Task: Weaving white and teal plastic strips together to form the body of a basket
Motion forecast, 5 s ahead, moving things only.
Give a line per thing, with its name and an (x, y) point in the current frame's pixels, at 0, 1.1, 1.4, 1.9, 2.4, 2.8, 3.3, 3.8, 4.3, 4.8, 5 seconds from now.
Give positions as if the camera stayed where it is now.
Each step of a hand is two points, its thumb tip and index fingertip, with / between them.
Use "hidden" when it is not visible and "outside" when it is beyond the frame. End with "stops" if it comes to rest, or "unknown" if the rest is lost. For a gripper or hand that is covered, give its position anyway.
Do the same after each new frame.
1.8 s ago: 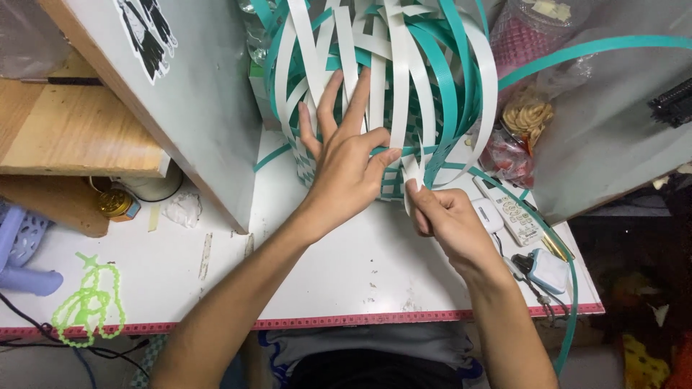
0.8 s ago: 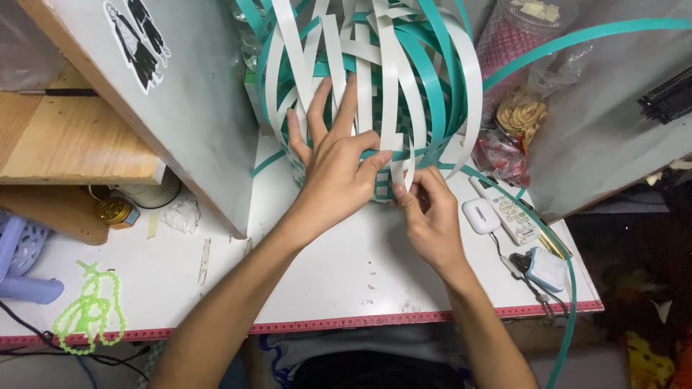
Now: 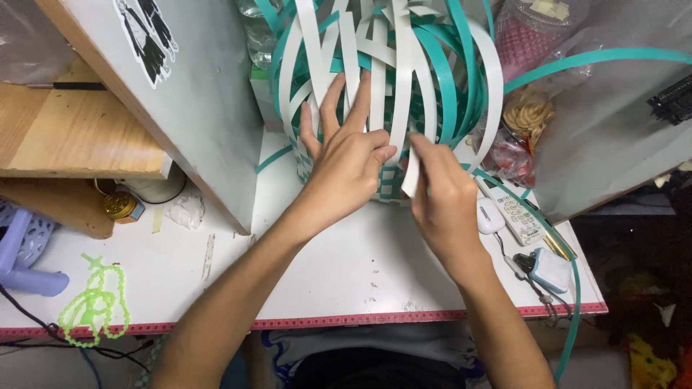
left hand: (382, 148)/(375, 174) (348, 145)/(374, 167) (358, 148)/(377, 167) (335, 151)/(387, 147) (351, 153)/(384, 159) (399, 159)/(395, 164) (404, 151)/(390, 160) (402, 150)/(392, 161) (402, 146)/(396, 151) (396, 139)/(389, 151) (389, 149)/(387, 159)
right hand: (423, 161)/(409, 137) (418, 159)/(430, 182) (411, 181)/(402, 172) (429, 165)/(450, 181) (413, 170)/(430, 173) (428, 186)/(444, 189) (434, 158)/(430, 179) (416, 166)/(435, 177) (454, 166)/(429, 110) (427, 234)/(408, 232) (412, 190)/(402, 207)

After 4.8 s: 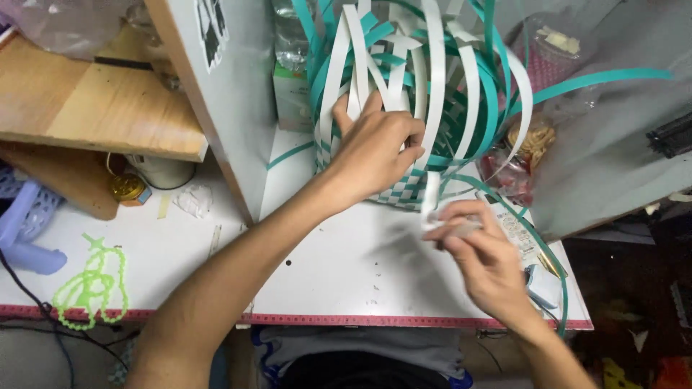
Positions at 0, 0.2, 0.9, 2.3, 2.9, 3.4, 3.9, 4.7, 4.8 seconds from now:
left hand: (419, 147)/(411, 157) (412, 155)/(410, 164) (414, 160)/(415, 168) (418, 159)/(412, 171) (420, 155)/(411, 163) (413, 163)/(416, 161) (429, 157)/(417, 156) (421, 159)/(418, 156) (421, 159)/(418, 156)
right hand: (445, 238)/(426, 235) (428, 197)/(417, 212) (422, 172)/(444, 176) (452, 147)/(447, 147) (503, 76)/(502, 76) (459, 176)/(467, 160) (446, 161)/(446, 164) (459, 149)/(461, 141) (451, 172)/(449, 167)

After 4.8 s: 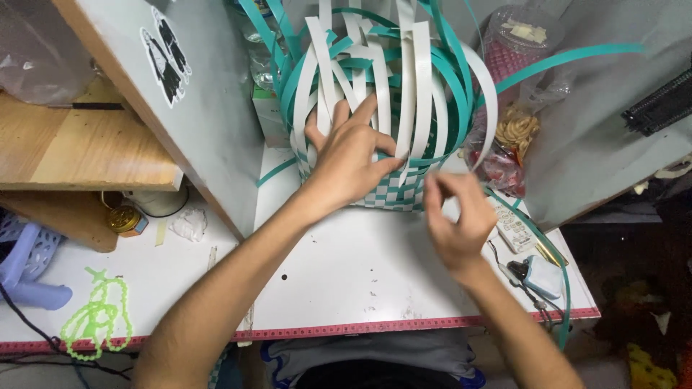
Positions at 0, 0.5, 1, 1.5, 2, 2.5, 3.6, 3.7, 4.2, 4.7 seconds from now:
left hand: (397, 164)/(394, 161) (392, 152)/(393, 159) (386, 161)/(397, 138) (389, 158)/(397, 122) (389, 157)/(403, 118) (374, 132)/(394, 93) (399, 149)/(381, 133) (401, 147)/(378, 139) (384, 144)/(374, 150) (377, 149)/(387, 137)
right hand: (425, 174)/(423, 169) (413, 174)/(415, 164) (407, 171)/(409, 166) (402, 175)/(407, 169) (399, 172)/(399, 173) (404, 165)/(404, 172) (440, 172)/(435, 158) (435, 179)/(429, 168) (414, 189)/(412, 173) (406, 188)/(410, 162)

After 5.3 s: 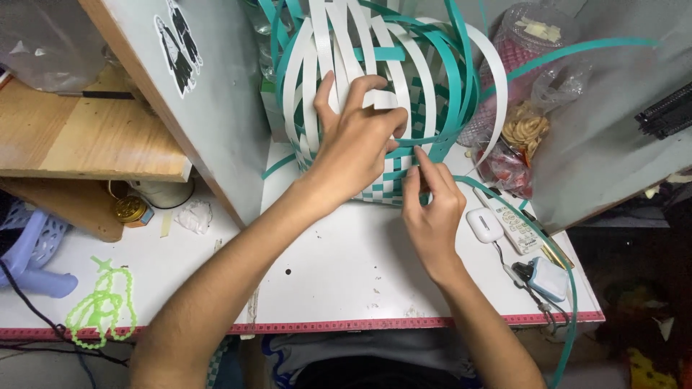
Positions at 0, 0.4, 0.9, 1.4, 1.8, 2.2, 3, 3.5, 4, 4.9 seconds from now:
teal and white woven basket: (379, 113) (374, 110) (373, 113) (372, 117) (373, 118) (375, 123) (387, 124) (385, 122) (387, 116) (390, 124)
left hand: (374, 145)/(389, 140) (378, 137)/(389, 133) (396, 135)/(396, 133) (376, 137)/(391, 127) (385, 138)/(405, 57) (357, 131)/(401, 120) (376, 149)/(382, 140) (357, 130)/(363, 115) (359, 155)/(299, 108) (353, 163)/(301, 120)
right hand: (414, 170)/(416, 148) (397, 154)/(405, 138) (412, 151)/(416, 152) (411, 169)/(417, 157) (428, 140)/(437, 143) (400, 135)/(423, 148) (412, 130)/(420, 142) (426, 116)/(433, 128) (447, 136)/(466, 119) (407, 206)/(460, 145)

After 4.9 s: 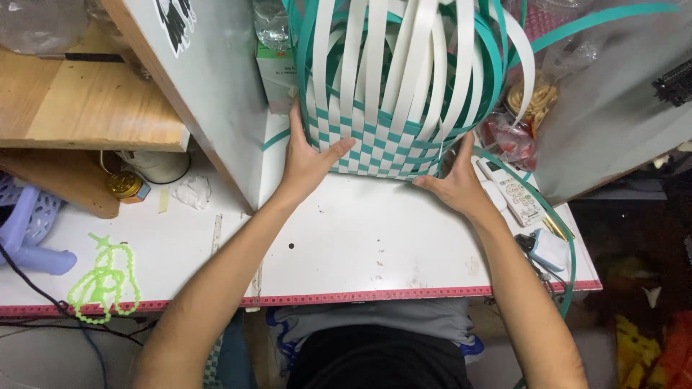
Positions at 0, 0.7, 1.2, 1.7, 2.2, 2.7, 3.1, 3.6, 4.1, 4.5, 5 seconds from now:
teal and white woven basket: (394, 92) (392, 92) (397, 92) (403, 92) (408, 98) (402, 96) (400, 94) (411, 99) (407, 98) (406, 97) (401, 92)
left hand: (355, 135)/(300, 88) (357, 141)/(297, 92) (347, 167)/(309, 104) (327, 148)/(308, 96) (328, 159)/(316, 102) (323, 154)/(306, 96) (324, 152)/(308, 98) (321, 130)/(321, 96) (331, 137)/(311, 97) stops
right hand: (410, 179)/(465, 115) (409, 166)/(466, 113) (408, 169)/(462, 117) (424, 160)/(463, 109) (431, 170)/(452, 122) (428, 176)/(461, 116) (431, 153)/(464, 112) (432, 161)/(452, 113) (431, 165)/(447, 117) (430, 162)/(444, 114) (438, 142)/(457, 106)

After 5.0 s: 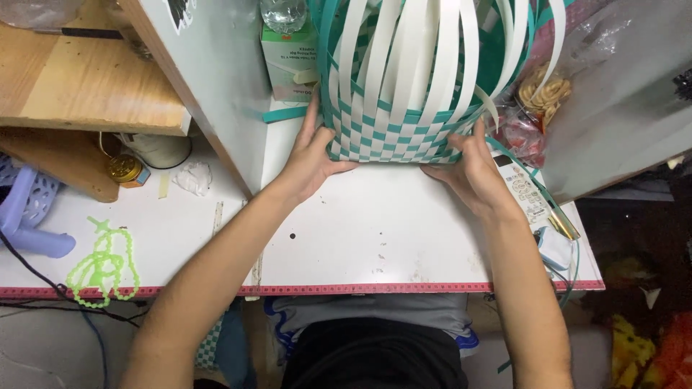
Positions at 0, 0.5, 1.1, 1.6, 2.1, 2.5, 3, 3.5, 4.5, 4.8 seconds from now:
left hand: (337, 126)/(315, 82) (327, 109)/(319, 86) (327, 105)/(320, 95) (333, 103)/(323, 92) (338, 127)/(328, 94) (334, 128)/(322, 96) (324, 113)/(320, 91) (331, 113)/(326, 85) (328, 114)/(328, 92) (322, 89)/(322, 96)
right hand: (447, 134)/(468, 97) (444, 145)/(461, 103) (447, 142)/(461, 103) (448, 144)/(452, 102) (436, 128)/(429, 117) (446, 143)/(433, 108) (447, 125)/(453, 98) (452, 132)/(469, 107) (446, 124)/(484, 93) (445, 130)/(476, 92)

